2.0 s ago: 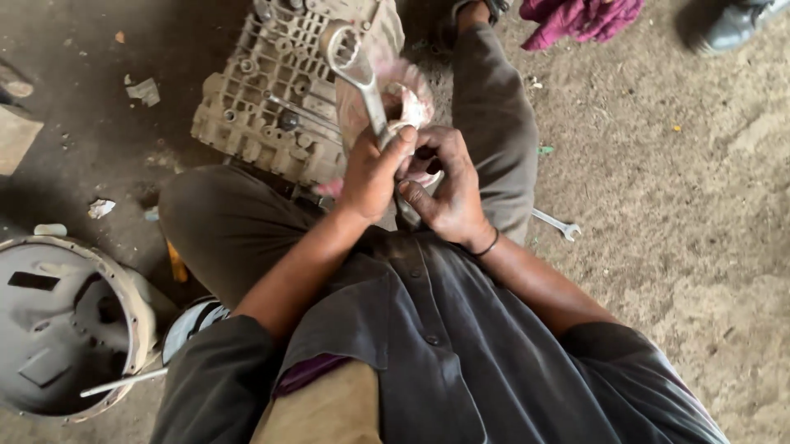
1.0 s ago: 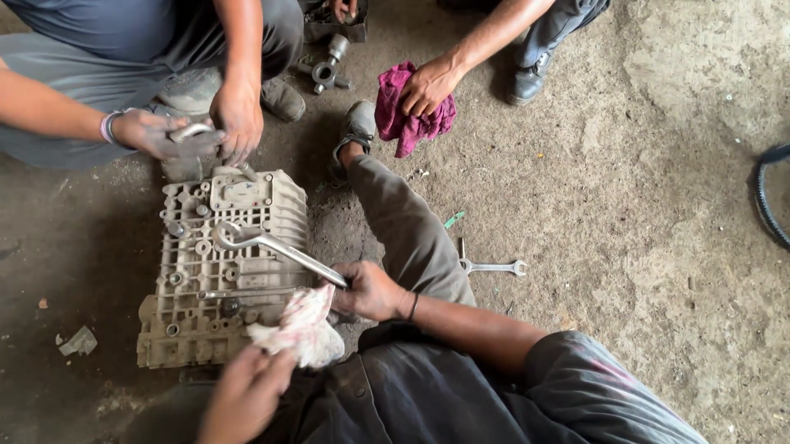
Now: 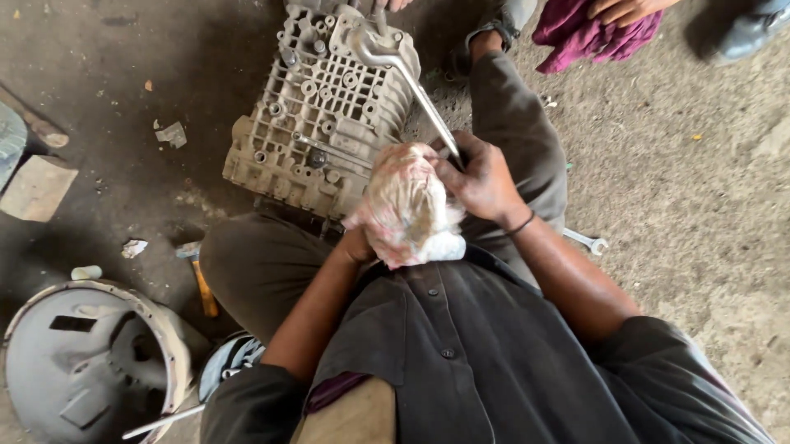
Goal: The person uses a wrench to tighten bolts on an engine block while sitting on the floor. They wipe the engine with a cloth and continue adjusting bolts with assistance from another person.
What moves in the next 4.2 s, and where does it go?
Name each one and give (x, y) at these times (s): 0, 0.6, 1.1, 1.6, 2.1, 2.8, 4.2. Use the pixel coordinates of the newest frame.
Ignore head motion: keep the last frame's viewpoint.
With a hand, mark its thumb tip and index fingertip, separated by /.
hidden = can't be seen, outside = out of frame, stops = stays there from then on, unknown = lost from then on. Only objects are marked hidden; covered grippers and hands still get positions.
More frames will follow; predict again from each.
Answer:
large offset ring wrench: (432, 113) (416, 143) (452, 130) (443, 138) (439, 141) hidden (521, 151)
white and pink floral cloth: (407, 205) (331, 171) (291, 108) (316, 109) (325, 97) (468, 160) (515, 190)
left hand: (412, 217)/(420, 197) (305, 152)/(318, 147) (292, 85)/(275, 60) (299, 64)/(284, 80) (298, 62)/(285, 77) (432, 197)/(432, 189) (292, 69)/(273, 69)
right hand: (434, 166)/(437, 156) (424, 184)/(425, 176) (446, 151)/(445, 155) (436, 154)/(432, 161) (431, 157)/(431, 165) (466, 169)/(456, 149) (506, 202)/(514, 179)

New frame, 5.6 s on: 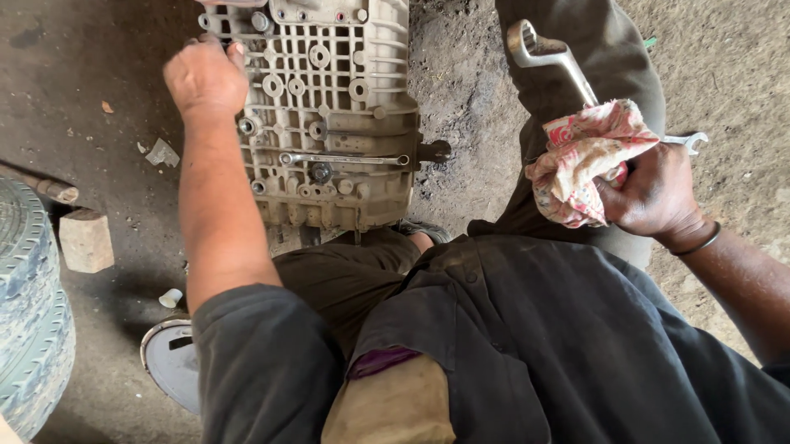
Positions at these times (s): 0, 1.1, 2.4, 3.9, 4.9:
large offset ring wrench: (590, 99) (588, 97) (542, 138) (620, 91) (603, 95)
white and pink floral cloth: (585, 160) (586, 161) (436, 261) (128, 247) (249, 52)
left hand: (234, 37)/(218, 62) (228, 31)/(227, 64) (340, 238)/(380, 209) (43, 219)/(67, 181) (251, 55)/(242, 63)
right hand: (576, 180)/(578, 137) (574, 178)/(578, 139) (510, 224)/(502, 195) (605, 148)/(618, 129) (588, 147)/(595, 130)

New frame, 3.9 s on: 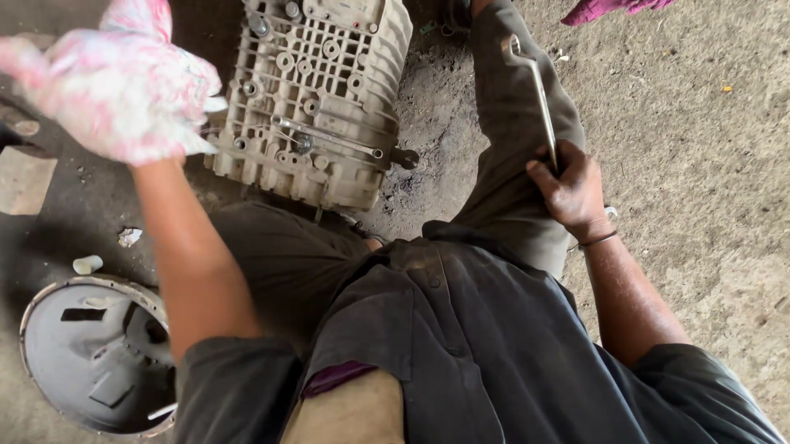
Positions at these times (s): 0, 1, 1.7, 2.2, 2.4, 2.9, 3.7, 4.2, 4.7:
large offset ring wrench: (547, 123) (535, 125) (540, 115) (542, 116) (542, 124) (530, 121) (495, 120) (318, 71) (297, 97)
white and pink floral cloth: (123, 89) (269, 31) (275, 39) (282, 40) (284, 37) (279, 44) (183, 48) (220, 109) (239, 80)
left hand: (59, 40)/(88, 33) (269, 47)/(258, 52) (266, 33)/(267, 41) (267, 27)/(266, 28) (273, 28)/(276, 36) (273, 34)/(259, 44) (186, 83)/(174, 85) (214, 137)/(199, 131) (256, 17)/(255, 25)
right hand: (533, 164)/(544, 156) (520, 160)/(528, 152) (527, 151)/(534, 145) (527, 150)/(534, 143) (526, 151)/(532, 143) (516, 152)/(523, 148) (498, 148)/(503, 147) (317, 78)/(324, 92) (289, 105)/(290, 114)

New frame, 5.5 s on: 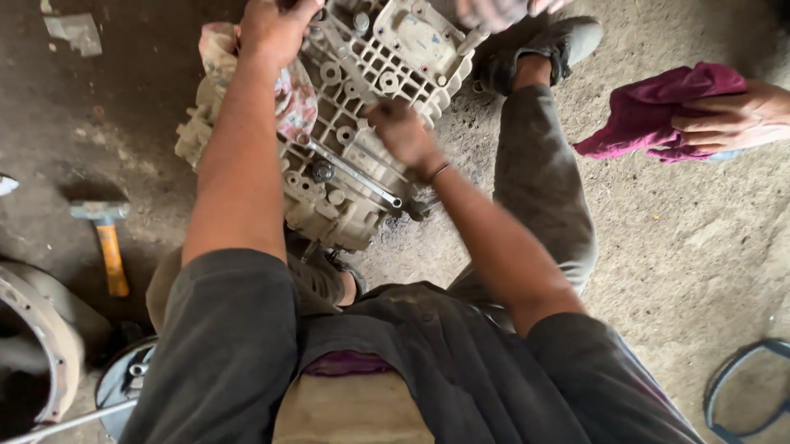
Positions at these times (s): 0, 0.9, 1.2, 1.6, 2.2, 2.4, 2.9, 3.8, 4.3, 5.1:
large offset ring wrench: (364, 92) (315, 106) (379, 69) (293, 113) (354, 72) (343, 76) (349, 70) (357, 91) (379, 66) (373, 88)
right hand: (366, 106)/(365, 120) (305, 123)/(307, 136) (386, 96)/(392, 99) (285, 129)/(280, 142) (364, 80)/(367, 91) (358, 91)/(359, 105) (359, 90)/(354, 94) (360, 107)/(362, 121) (397, 86)/(408, 105) (383, 106)/(391, 132)

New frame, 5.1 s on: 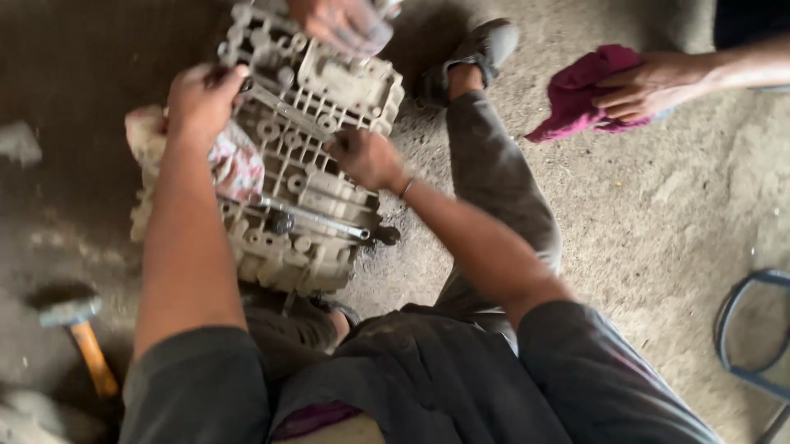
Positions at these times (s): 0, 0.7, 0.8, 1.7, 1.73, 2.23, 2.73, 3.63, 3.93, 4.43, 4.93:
large offset ring wrench: (316, 131) (327, 122) (308, 149) (268, 170) (272, 169) (317, 138) (258, 176) (368, 181) (392, 206) (379, 209) (376, 208)
left hand: (241, 71)/(234, 82) (243, 64)/(237, 67) (245, 66)/(239, 68) (243, 66)/(234, 64) stops
right hand: (330, 145)/(344, 167) (343, 135)/(358, 152) (309, 179)/(297, 172) (269, 192)/(270, 203) (276, 187)/(274, 194) (325, 148)/(339, 163) (258, 187)/(258, 200) (380, 194)/(389, 203) (399, 220)/(405, 217) (387, 224)/(394, 220) (387, 225)/(393, 221)

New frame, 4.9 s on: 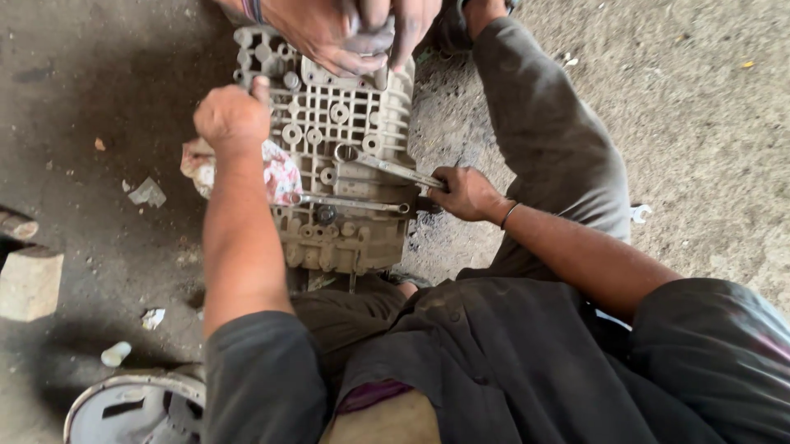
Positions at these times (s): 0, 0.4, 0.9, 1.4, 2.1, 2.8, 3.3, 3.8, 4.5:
large offset ring wrench: (417, 178) (418, 177) (417, 180) (415, 180) (416, 178) (395, 206) (620, 119) (624, 150) hidden
white and pink floral cloth: (272, 173) (272, 173) (272, 173) (272, 173) (272, 173) (272, 173) (375, 206) (366, 224) (330, 242)
left hand: (263, 83)/(244, 106) (259, 81)/(241, 110) (265, 89)/(238, 106) (267, 101)/(241, 100) (246, 95)/(237, 97) (387, 233)/(396, 222) (496, 235)/(496, 220) (379, 255)/(382, 247) (193, 255)/(206, 246)
right hand: (431, 192)/(438, 187) (431, 194)/(439, 190) (431, 196)/(438, 192) (430, 197)/(438, 192) (430, 197)/(437, 192) (407, 260)/(405, 238) (601, 167)/(614, 159) (613, 171)/(616, 176) unknown

